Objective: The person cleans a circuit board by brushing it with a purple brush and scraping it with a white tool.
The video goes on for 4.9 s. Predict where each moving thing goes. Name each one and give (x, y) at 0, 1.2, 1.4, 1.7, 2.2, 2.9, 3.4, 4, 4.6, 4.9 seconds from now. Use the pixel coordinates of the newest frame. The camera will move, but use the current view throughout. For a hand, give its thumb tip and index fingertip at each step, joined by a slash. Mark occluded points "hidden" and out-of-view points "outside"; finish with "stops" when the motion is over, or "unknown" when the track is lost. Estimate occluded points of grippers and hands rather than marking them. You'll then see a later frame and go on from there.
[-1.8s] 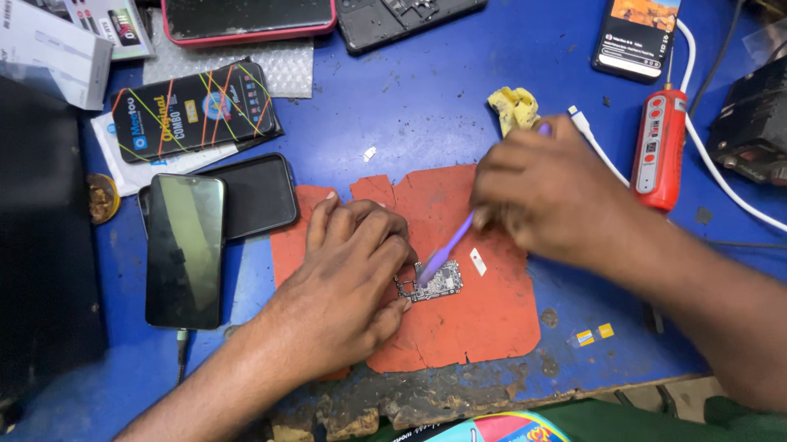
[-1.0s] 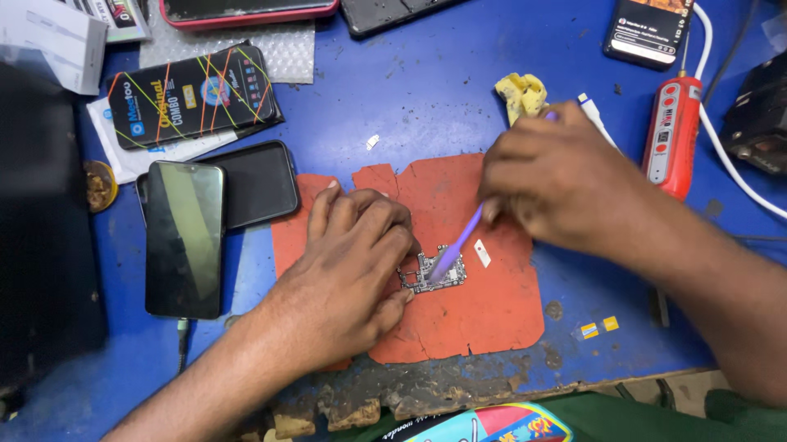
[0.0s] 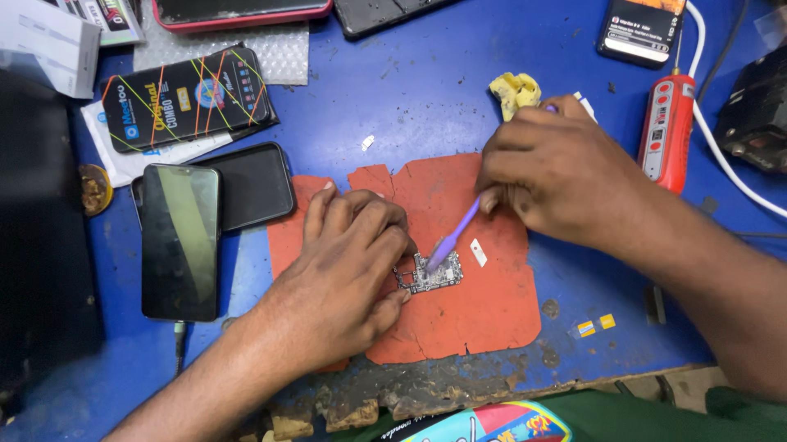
purple toothbrush: (465, 220) (459, 242) (452, 249) (455, 236) (465, 226) (464, 223) (461, 240) (461, 242) (455, 253) (455, 253)
right hand: (492, 195)/(490, 192) (495, 230)/(482, 220) (497, 239)/(477, 231) (494, 221)/(480, 209) (488, 213)/(485, 201) (491, 207)/(486, 198) (496, 228)/(485, 216) (505, 227)/(488, 219) (500, 233)/(484, 228) (499, 236)/(482, 229)

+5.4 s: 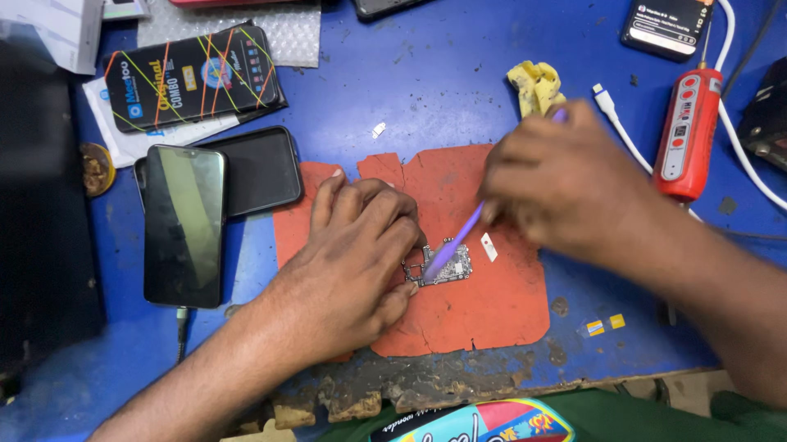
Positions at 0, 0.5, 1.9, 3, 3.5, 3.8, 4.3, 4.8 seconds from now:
purple toothbrush: (466, 227) (474, 222) (466, 244) (480, 211) (464, 243) (460, 248) (482, 205) (461, 246)
right hand: (518, 213)/(496, 205) (511, 201)/(501, 196) (503, 232)/(494, 226) (503, 196)/(504, 186) (504, 225)/(490, 218) (501, 233)/(488, 226) (504, 189)/(504, 183) (505, 233)/(489, 223)

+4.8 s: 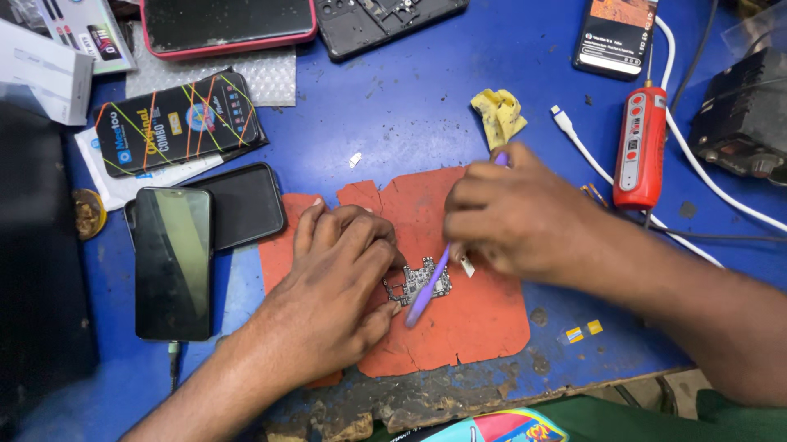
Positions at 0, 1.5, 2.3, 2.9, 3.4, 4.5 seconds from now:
purple toothbrush: (440, 266) (443, 249) (453, 237) (446, 253) (442, 256) (449, 253)
right hand: (481, 252)/(464, 242) (477, 235)/(469, 233) (477, 223)/(472, 215) (483, 237)/(471, 232) stops

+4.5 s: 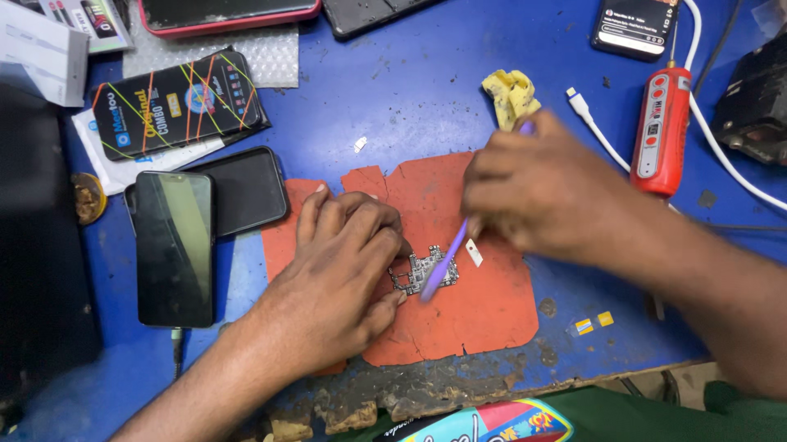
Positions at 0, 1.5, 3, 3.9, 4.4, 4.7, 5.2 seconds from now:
purple toothbrush: (457, 241) (443, 259) (446, 255) (455, 247) (472, 215) (471, 214) (450, 253)
right hand: (491, 229)/(482, 220) (481, 242)/(471, 239) (492, 239)/(472, 234) (498, 230)/(484, 224) (498, 188)/(494, 187) (494, 192)/(493, 189) (493, 234)/(475, 228)

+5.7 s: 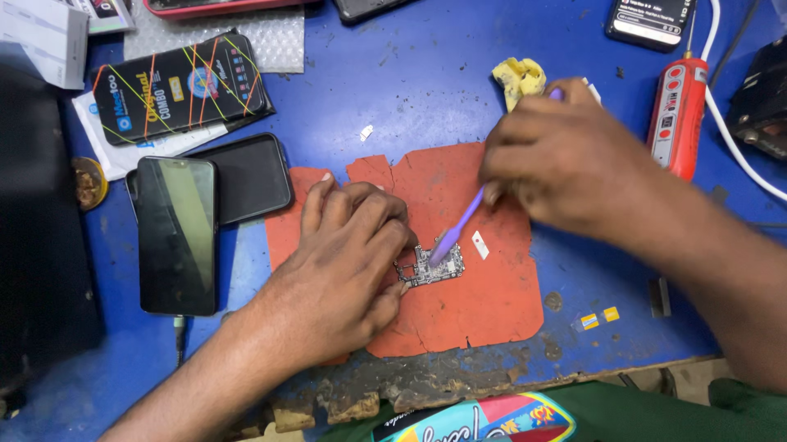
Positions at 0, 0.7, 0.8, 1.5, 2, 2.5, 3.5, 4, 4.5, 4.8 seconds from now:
purple toothbrush: (470, 210) (456, 231) (455, 237) (465, 217) (451, 246) (466, 212) (463, 218) (464, 222) (458, 228) (456, 233)
right hand: (502, 189)/(491, 182) (495, 216)/(486, 208) (498, 220)/(485, 215) (499, 199)/(489, 191) (495, 230)/(479, 222) (501, 193)/(487, 185) (508, 198)/(488, 194) (502, 205)/(488, 199) (495, 217)/(487, 214) (497, 211)/(484, 206)

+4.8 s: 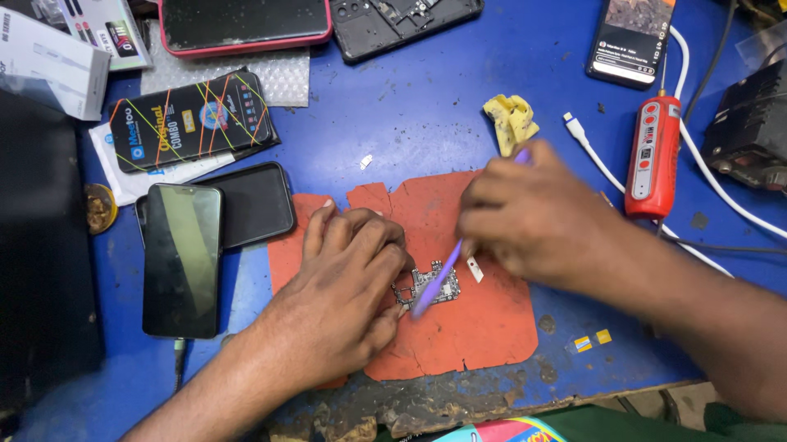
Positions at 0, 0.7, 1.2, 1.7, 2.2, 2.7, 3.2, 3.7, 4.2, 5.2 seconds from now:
purple toothbrush: (451, 259) (456, 244) (463, 244) (455, 260) (471, 231) (452, 266) (468, 231) (451, 266) (467, 234) (459, 244)
right hand: (490, 238)/(478, 234) (490, 230)/(482, 229) (499, 226)/(484, 222) (492, 247)/(478, 241) (496, 213)/(489, 205) (491, 251)/(472, 243) (488, 212)/(488, 208) (486, 251)/(474, 246) (489, 215)/(489, 209) (493, 223)/(481, 223)

